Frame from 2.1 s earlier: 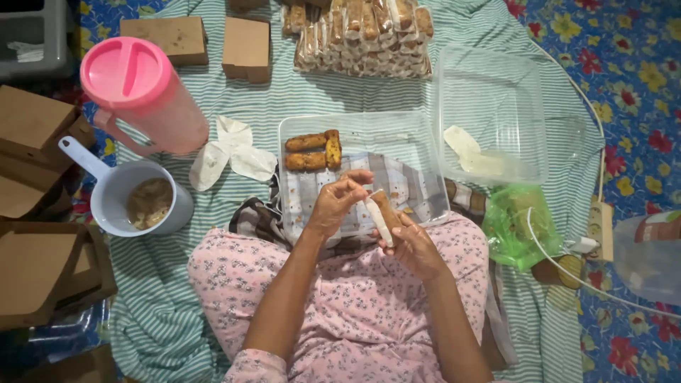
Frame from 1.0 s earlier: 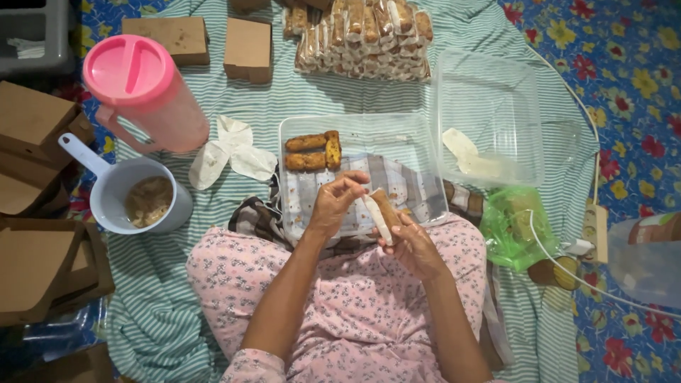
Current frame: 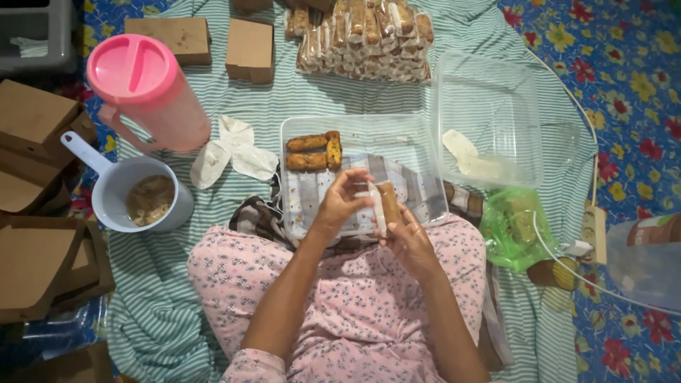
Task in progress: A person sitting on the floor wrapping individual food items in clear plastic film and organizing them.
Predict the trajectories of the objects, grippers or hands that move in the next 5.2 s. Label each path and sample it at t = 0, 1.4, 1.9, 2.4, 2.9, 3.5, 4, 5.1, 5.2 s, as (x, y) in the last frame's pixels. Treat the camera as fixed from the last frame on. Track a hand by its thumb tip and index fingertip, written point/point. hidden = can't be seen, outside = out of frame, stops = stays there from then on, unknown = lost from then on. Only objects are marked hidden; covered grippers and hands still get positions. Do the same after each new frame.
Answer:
pastry stick in white liner and clear film: (386, 209) (378, 207) (382, 210) (385, 211) (384, 210) (379, 211) (372, 211) stops
left hand: (377, 205)/(367, 171) (387, 218)/(366, 162) (386, 210)/(373, 189) (388, 213)/(381, 188) (386, 213)/(381, 188) (378, 196)/(373, 190) (369, 188)/(366, 190) stops
right hand: (391, 223)/(390, 201) (380, 235)/(388, 204) (378, 234)/(389, 205) (380, 236)/(390, 204) (383, 236)/(392, 204) (384, 236)/(384, 202) (377, 236)/(378, 204) stops

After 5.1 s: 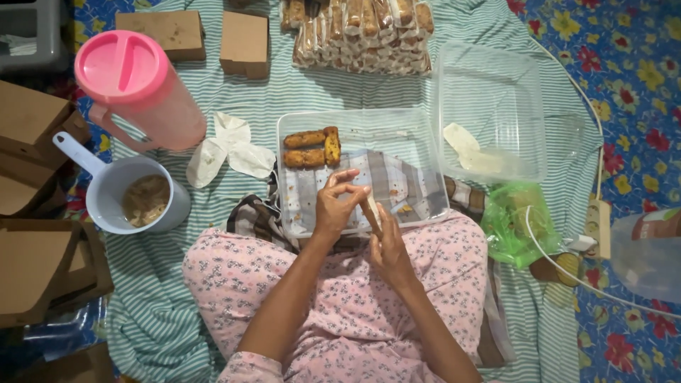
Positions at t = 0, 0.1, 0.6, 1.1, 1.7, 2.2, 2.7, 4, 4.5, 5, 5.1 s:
pastry stick in white liner and clear film: (371, 214) (369, 214) (380, 215) (382, 215) (378, 217) (376, 218) (371, 225) (368, 231) (383, 205) stops
left hand: (370, 191)/(365, 191) (366, 189)/(363, 189) (358, 183)/(349, 172) (375, 201)/(375, 188) (353, 176)/(358, 186) (369, 195)/(364, 192) (363, 185)/(366, 181) (371, 198)/(368, 204) (367, 191)/(361, 181) (380, 213)/(376, 198) (379, 205)/(376, 199)
right hand: (376, 238)/(377, 209) (374, 237)/(376, 207) (385, 235)/(384, 207) (387, 234)/(383, 208) (381, 236)/(380, 209) (381, 237)/(380, 210) (384, 245)/(375, 217) (383, 251)/(369, 225) (382, 228)/(389, 202) (378, 221)/(386, 199) (379, 223)/(386, 201)

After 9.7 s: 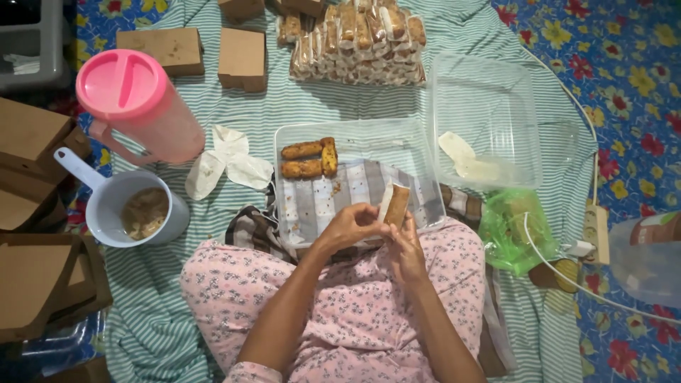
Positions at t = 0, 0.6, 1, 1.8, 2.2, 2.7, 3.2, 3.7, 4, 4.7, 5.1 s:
pastry stick in white liner and clear film: (394, 207) (390, 206) (389, 211) (387, 213) (386, 215) (388, 223) (381, 225) (366, 222) (343, 160) (342, 28) (342, 31)
left hand: (384, 227)/(379, 215) (386, 233)/(381, 215) (385, 239)/(380, 220) (389, 237)/(384, 219) (383, 242)/(381, 221) (382, 253)/(384, 231) (384, 251)/(385, 231) (378, 242)/(377, 223) (371, 170)/(366, 155) (387, 35)/(367, 14) (377, 40)/(371, 36)
right hand: (392, 229)/(399, 209) (389, 228)/(392, 209) (396, 225)/(396, 206) (434, 210)/(418, 192) (422, 213)/(425, 190) (414, 209)/(409, 207) (410, 212)/(407, 205) (453, 201)/(446, 196) (458, 202)/(449, 189) (464, 209)/(445, 192) (467, 211)/(446, 192)

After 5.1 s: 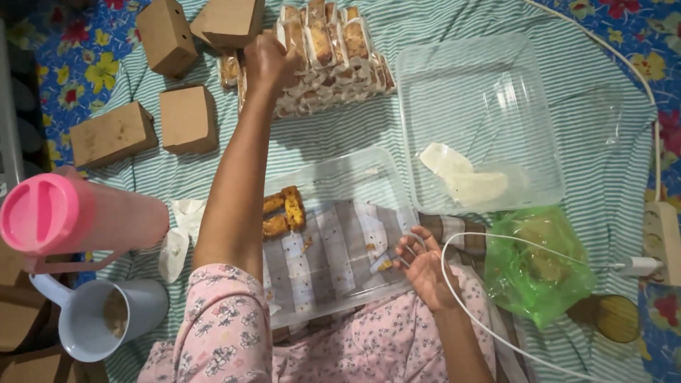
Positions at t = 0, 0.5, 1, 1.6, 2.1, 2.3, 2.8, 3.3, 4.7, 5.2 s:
pastry stick in white liner and clear film: (292, 40) (278, 38) (278, 38) (278, 38) (278, 38) (278, 38) (278, 38) hidden hidden hidden
clear plastic film sheet: hidden (499, 178) (499, 178) (485, 167) (416, 193) (346, 240) (292, 276) (325, 274) (349, 251) (349, 251)
white oval paper liner: (207, 235) (207, 235) (207, 235) (207, 235) (207, 235) (207, 235) (207, 235) (207, 235) (239, 222) (215, 194)
left hand: (295, 61)/(284, 61) (298, 63)/(280, 50) (426, 176)/(448, 165) (459, 186)/(449, 174) (396, 172)/(393, 157) (318, 221)/(319, 217) (270, 263)/(269, 248) (299, 279)/(298, 263) (257, 231)/(243, 226) (212, 231)/(211, 230)
right hand: (432, 258)/(414, 228) (433, 255)/(416, 226) (438, 253)/(414, 248) (438, 249)/(415, 249) (429, 240)/(406, 232) (429, 240)/(404, 224) (376, 270)/(362, 253) (365, 260)/(376, 242) (444, 230)/(467, 214) (440, 238)/(463, 222)

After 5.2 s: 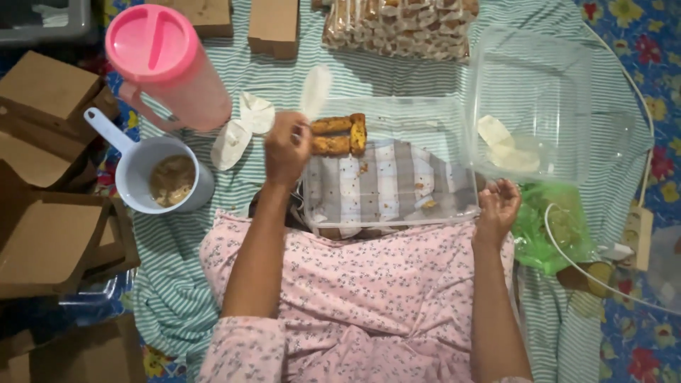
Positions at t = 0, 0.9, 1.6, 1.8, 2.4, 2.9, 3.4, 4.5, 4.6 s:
white oval paper liner: (315, 93) (394, 187) (392, 189) (391, 193) (389, 192) (395, 195) stops
golden-brown pastry stick: (331, 145) (331, 145) (331, 145) (331, 145) (331, 145) (340, 145) (337, 149) (397, 181) (397, 183)
left hand: (303, 125)/(308, 122) (375, 193)/(379, 193) (370, 195)/(377, 193) (372, 197)/(381, 197) (323, 147)/(324, 140) (326, 143)/(322, 141) (324, 147)/(322, 146) (383, 196)/(379, 181) (383, 197)/(380, 182)
right hand: (482, 191)/(507, 181) (419, 203)/(398, 188) (409, 204)/(396, 194) (406, 207)/(393, 197) (405, 181)/(399, 168) (357, 165)/(355, 146) (355, 161)/(350, 145) (411, 193)/(411, 180) (411, 196)/(410, 181)

